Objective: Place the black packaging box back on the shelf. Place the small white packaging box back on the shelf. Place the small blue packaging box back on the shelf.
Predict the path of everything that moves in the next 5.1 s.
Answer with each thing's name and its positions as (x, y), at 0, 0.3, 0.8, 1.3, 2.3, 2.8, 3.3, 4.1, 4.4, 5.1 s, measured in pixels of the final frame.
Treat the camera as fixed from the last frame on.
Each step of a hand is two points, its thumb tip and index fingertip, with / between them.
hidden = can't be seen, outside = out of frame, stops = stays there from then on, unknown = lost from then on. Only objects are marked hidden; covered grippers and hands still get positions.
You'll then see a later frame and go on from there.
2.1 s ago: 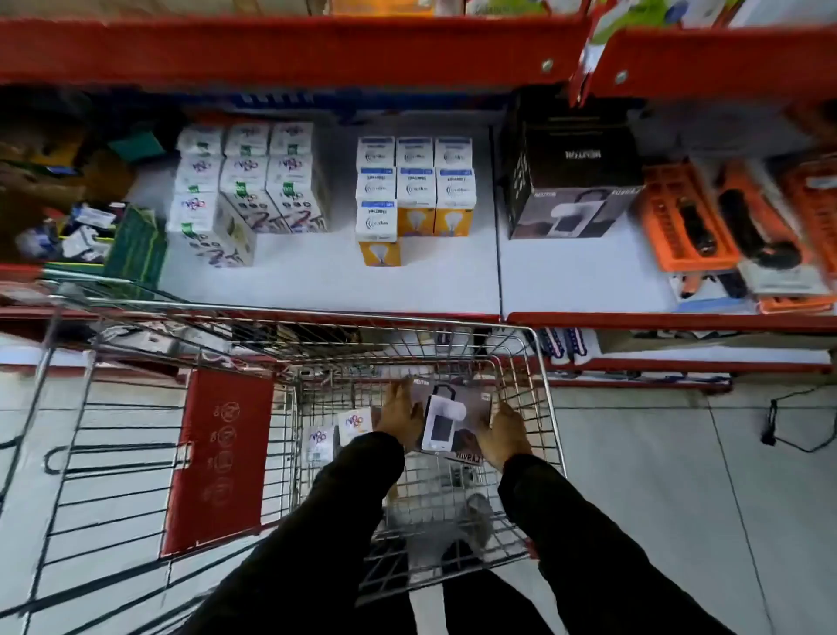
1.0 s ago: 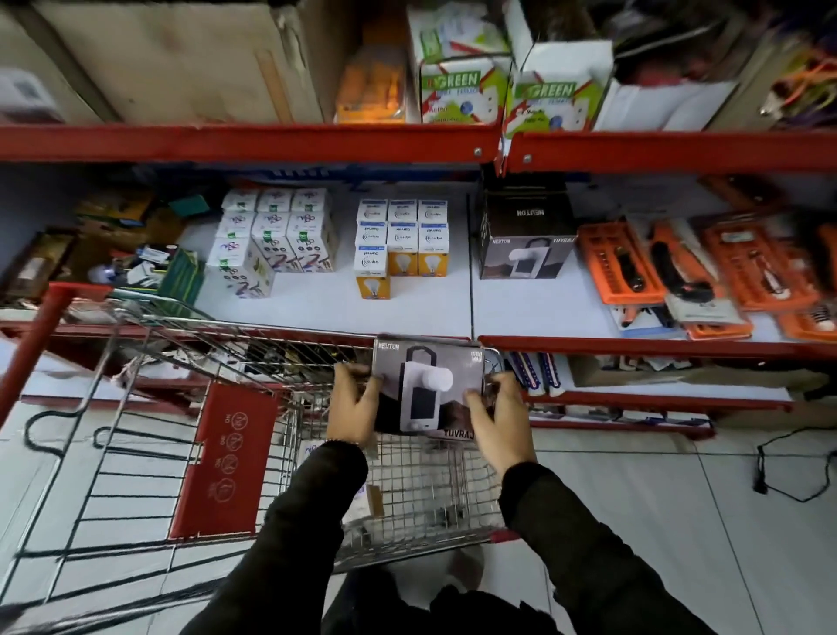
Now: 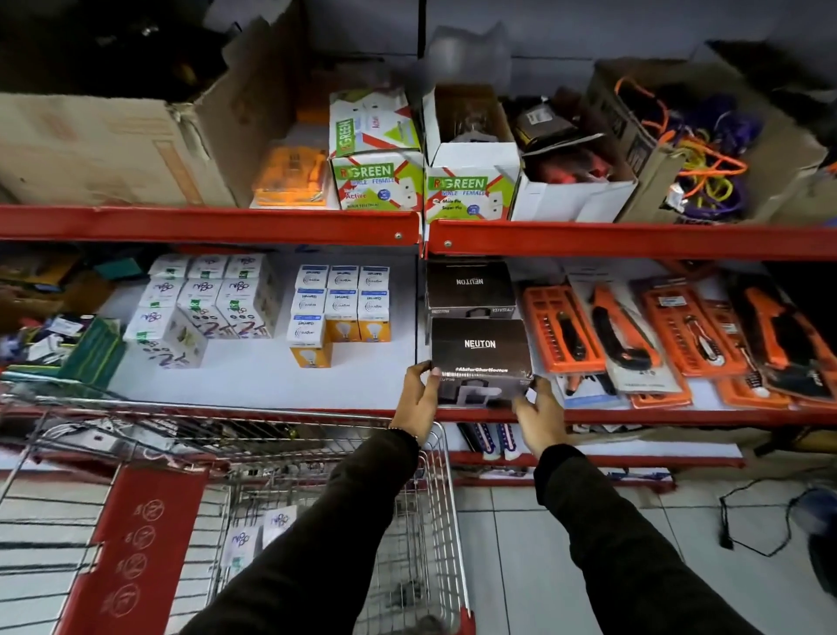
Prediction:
small white box with green label: (241, 546) (241, 546) (241, 546) (243, 539) (195, 498) (157, 367) (200, 342) stops
small white box with green label: (279, 525) (279, 525) (279, 525) (271, 523) (235, 489) (211, 366) (229, 340) (237, 341) stops
small blue-topped bulb box: hidden hidden hidden (240, 613) (240, 613) (240, 613) (240, 613) (240, 613) (240, 613) (248, 594)
small blue-topped bulb box: (295, 602) (295, 602) (295, 602) (295, 602) (295, 602) (295, 602) (295, 602) (295, 602) (295, 602) (286, 587)
left hand: (436, 370)/(436, 365) (441, 377)/(426, 362) (346, 458)/(348, 434) (233, 546)/(244, 507) (181, 520)/(188, 460) (145, 391)/(149, 340) (179, 345)/(197, 311) (183, 457)/(197, 423) (224, 571)/(233, 522) (241, 618)/(248, 571)
right hand: (515, 392)/(522, 377) (515, 409)/(520, 382) (402, 476)/(410, 453) (282, 541)/(290, 495) (219, 522)/(232, 462) (197, 398)/(203, 343) (224, 350)/(226, 325) (225, 446)/(226, 417) (253, 557)/(253, 504) (277, 607)/(281, 560)

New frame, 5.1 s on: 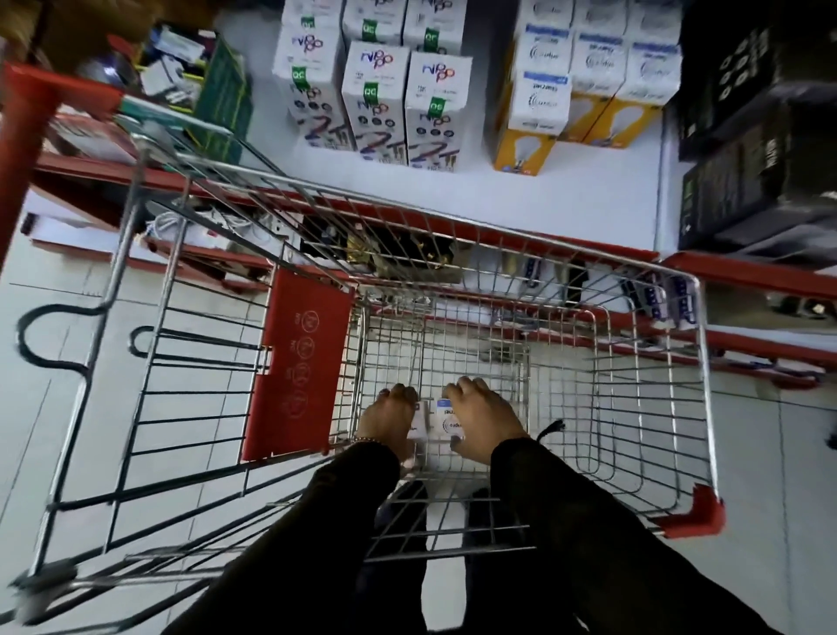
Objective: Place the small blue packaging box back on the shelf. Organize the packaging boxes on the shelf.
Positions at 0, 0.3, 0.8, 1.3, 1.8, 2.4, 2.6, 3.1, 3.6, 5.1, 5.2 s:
small white box with green label: (377, 101) (377, 101) (377, 101) (377, 101) (377, 101) (377, 101) (377, 101) (377, 101) (377, 101) (365, 80) (365, 83)
small white box with green label: (437, 109) (437, 109) (437, 109) (437, 109) (437, 109) (437, 109) (437, 109) (437, 109) (437, 109) (425, 91) (427, 93)
small blue-topped bulb box: (416, 420) (450, 379) (597, 262) (637, 132) (629, 130) (588, 140) (588, 133) (590, 121) stops
small blue-topped bulb box: (446, 419) (500, 380) (676, 279) (670, 146) (658, 155) (649, 150) (648, 138) (645, 126) stops
left hand: (409, 439)/(408, 398) (445, 403)/(445, 349) (577, 295)/(593, 218) (598, 132)/(631, 98) (631, 154)/(633, 101) (597, 133)/(581, 183) (597, 124)/(577, 170) (595, 113)/(579, 149) (503, 129)/(509, 168) (372, 72)/(379, 134) (378, 78)/(391, 140)
right hand: (453, 439)/(450, 396) (500, 412)/(502, 349) (661, 321)/(682, 237) (678, 175)/(686, 98) (665, 172)/(686, 108) (659, 151)/(647, 160) (656, 142)/(647, 152) (656, 121)/(645, 141) (601, 155)/(602, 167) (439, 80)/(451, 117) (464, 102)/(467, 127)

